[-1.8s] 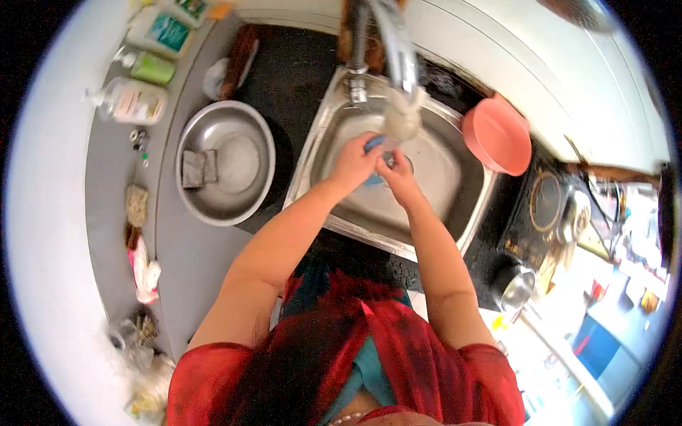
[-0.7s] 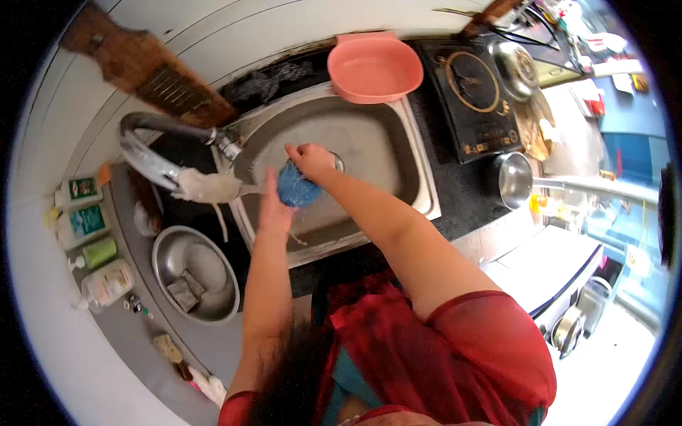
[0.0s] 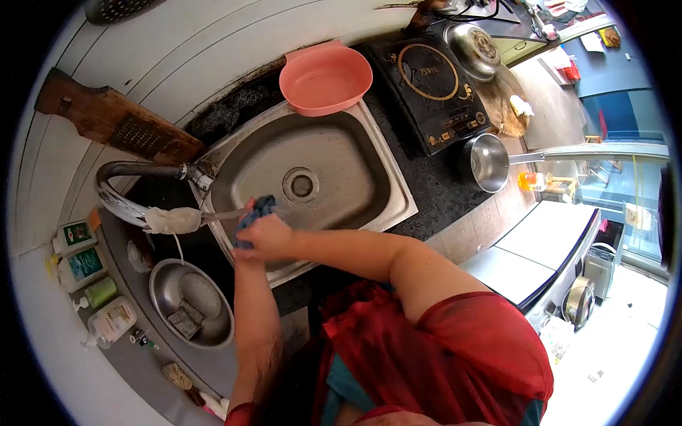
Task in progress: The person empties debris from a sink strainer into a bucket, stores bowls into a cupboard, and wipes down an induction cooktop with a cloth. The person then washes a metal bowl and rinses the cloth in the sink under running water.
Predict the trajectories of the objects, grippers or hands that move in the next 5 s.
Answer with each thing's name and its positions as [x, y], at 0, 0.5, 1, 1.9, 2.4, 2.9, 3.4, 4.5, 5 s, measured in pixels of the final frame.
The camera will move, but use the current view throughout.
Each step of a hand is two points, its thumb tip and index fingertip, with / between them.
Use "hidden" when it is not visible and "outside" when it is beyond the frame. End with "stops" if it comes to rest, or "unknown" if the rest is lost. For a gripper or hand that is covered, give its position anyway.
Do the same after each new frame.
blue cloth: [256, 217] [261, 203] [281, 204] [285, 185] [272, 218] [296, 206] [313, 207] [449, 78] [445, 111]
left hand: [241, 206]/[254, 196] [242, 206]/[259, 197] [263, 204]/[285, 193] [302, 201]/[292, 199] [274, 216]/[286, 220] [315, 208]/[300, 210] [314, 236]/[305, 214] [436, 143]/[409, 137] [430, 142]/[405, 137]
right hand: [242, 252]/[248, 237] [260, 247]/[243, 239] [295, 178]/[272, 188] [271, 165]/[273, 171] [274, 188]/[267, 202] [276, 200]/[281, 197] [323, 208]/[316, 191] [434, 65]/[438, 44] [445, 90]/[439, 84]

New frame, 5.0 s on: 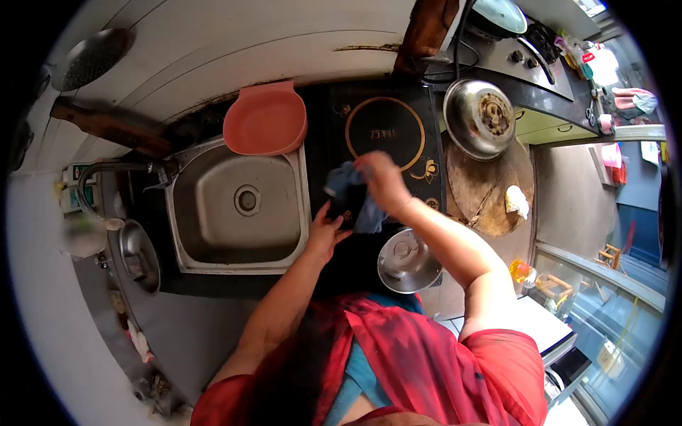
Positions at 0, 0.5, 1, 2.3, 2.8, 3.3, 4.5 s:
blue cloth: [356, 194] [383, 116] [355, 193] [493, 251] [411, 310] hidden [208, 225]
steel saucepan with long handle: [409, 260] [409, 260] [409, 260] [407, 262] [281, 257] [227, 258] [208, 235]
left hand: [342, 217]/[327, 201] [341, 216]/[328, 195] [339, 218]/[329, 200] [376, 262]/[384, 232] [258, 287]/[267, 281] [213, 286]/[219, 287] [191, 264]/[179, 229]
right hand: [370, 168]/[362, 160] [380, 104]/[388, 85] [372, 207]/[357, 198] [514, 258]/[513, 224] [427, 325]/[440, 280] [248, 233]/[234, 231] [225, 250]/[219, 241]

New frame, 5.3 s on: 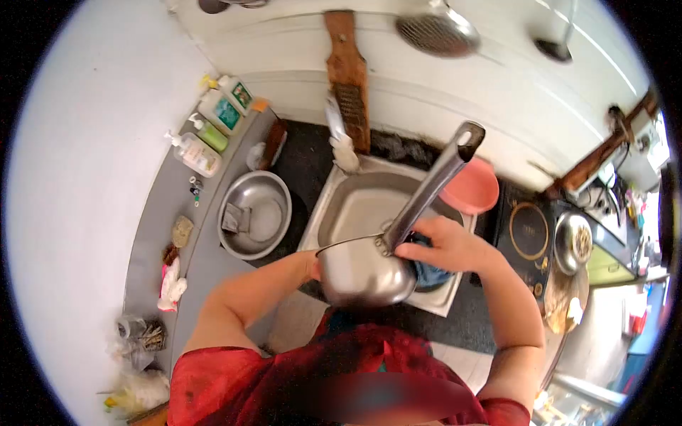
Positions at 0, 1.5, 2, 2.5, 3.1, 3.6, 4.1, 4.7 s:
blue cloth: [428, 266] [190, 64] [485, 302] [508, 304] [472, 282] [489, 183] [433, 160] [469, 259]
steel saucepan with long handle: [365, 268] [204, 29] [213, 27] stops
pink plastic basin: [471, 186] [471, 186] [471, 186] [471, 186] [464, 187] [384, 222] [392, 212] [462, 182]
left hand: [372, 244]/[388, 251] [184, 45]/[197, 40] [222, 113]/[229, 107] [435, 264]/[437, 260] [456, 195]/[447, 195] [367, 241]/[359, 233] [374, 230]/[367, 224] [461, 195]/[441, 187]
right hand: [400, 251]/[396, 236] [166, 51]/[185, 44] [494, 307]/[509, 291] [498, 317]/[504, 307] [456, 300]/[472, 281] [475, 188]/[483, 177] [431, 177]/[428, 166] [451, 287]/[464, 266]

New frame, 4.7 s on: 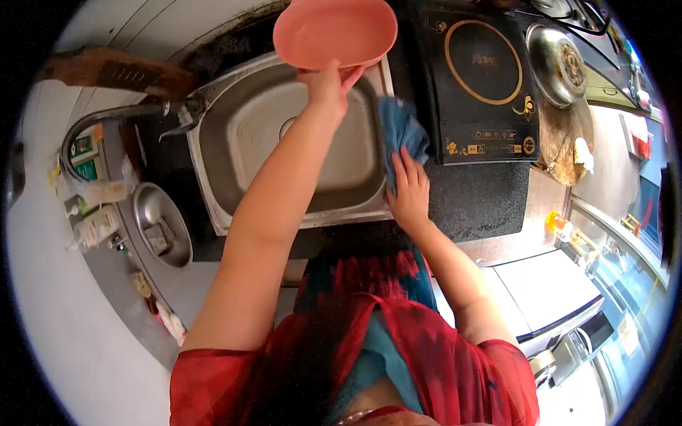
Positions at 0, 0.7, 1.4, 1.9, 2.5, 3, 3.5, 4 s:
blue cloth: [403, 136] [207, 235] [123, 136] [135, 233] [151, 256] [138, 257] [178, 310] [166, 237]
large metal bowl: [162, 225] [162, 225] [177, 254] [193, 286] [228, 300] [222, 282] [217, 284] [248, 284]
left hand: [338, 54]/[308, 56] [195, 269]/[204, 268] [191, 292]/[193, 288] [210, 321]/[210, 315] [248, 329]/[249, 323] [240, 309]/[240, 304] [234, 311]/[235, 306] [260, 313]/[258, 307]
right hand: [393, 186]/[397, 153] [249, 242]/[228, 236] [154, 123]/[145, 113] [174, 208]/[161, 205] [182, 239]/[171, 232] [152, 232]/[143, 232] [199, 290]/[188, 293] [196, 208]/[185, 204]

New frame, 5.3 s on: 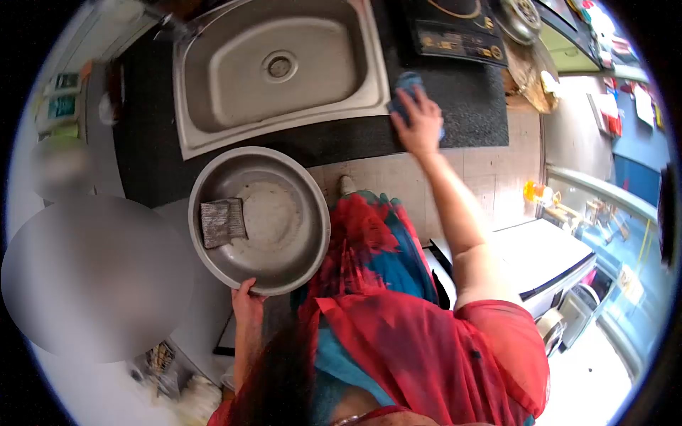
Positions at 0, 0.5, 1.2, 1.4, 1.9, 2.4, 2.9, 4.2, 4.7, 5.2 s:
blue cloth: [411, 98] [483, 92] [239, 59] [227, 84] stops
large metal bowl: [259, 220] [252, 171] [251, 69] [252, 77] stops
grey mesh scouring pad: [223, 222] [223, 222] [223, 222] [257, 80] [269, 77] hidden hidden [173, 137] [144, 149] [92, 223]
left hand: [252, 281]/[243, 270] [232, 236]/[225, 225] [215, 102]/[213, 94] [217, 108]/[208, 107] [170, 47]/[169, 40] [187, 45]/[211, 54] [197, 45]/[218, 42] [127, 136]/[138, 132] [94, 169]/[101, 161] [74, 240]/[78, 249]
right hand: [400, 111]/[403, 91] [474, 105]/[477, 96] [254, 71]/[249, 62] [229, 75]/[224, 62] [224, 59]/[227, 56] [187, 55]/[197, 50] [197, 35]/[208, 35] [142, 122]/[147, 120] [122, 131]/[123, 123] [165, 124]/[166, 123]

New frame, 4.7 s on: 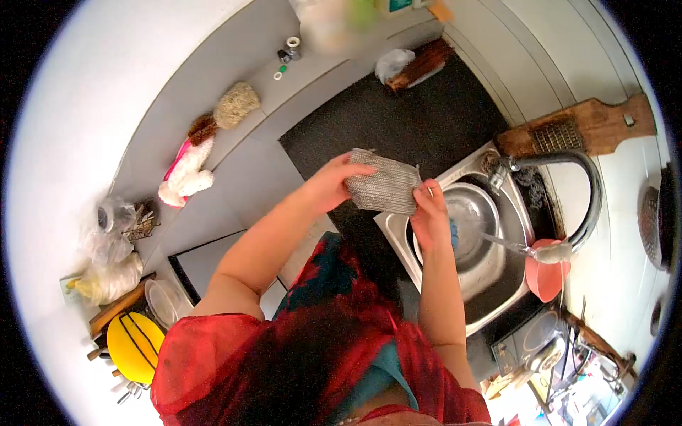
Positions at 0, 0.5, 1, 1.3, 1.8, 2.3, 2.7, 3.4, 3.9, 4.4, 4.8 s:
blue cloth: [453, 234] [453, 234] [431, 228] [464, 231] [490, 246] [446, 231] [460, 235] [454, 231] [455, 243] [464, 242] [468, 235]
grey mesh scouring pad: [383, 182] [251, 84] [247, 89] stops
left hand: [372, 164]/[375, 157] [226, 82]/[211, 82] [409, 204]/[413, 196] [453, 227]/[458, 209] [469, 227]/[473, 217] [455, 215]/[447, 220] [453, 203]/[456, 217] [431, 230]/[451, 220] [446, 207]/[445, 213] [463, 228]/[456, 228] [426, 224]/[432, 200]
right hand: [418, 192]/[424, 182] [417, 212]/[416, 208] [441, 228]/[448, 223] [468, 236]/[469, 234] [510, 262]/[510, 257] [448, 218]/[459, 218] [455, 214]/[453, 214] [454, 236]/[466, 223] [445, 231]/[447, 228] [475, 233]/[476, 233] [472, 234]/[484, 233]

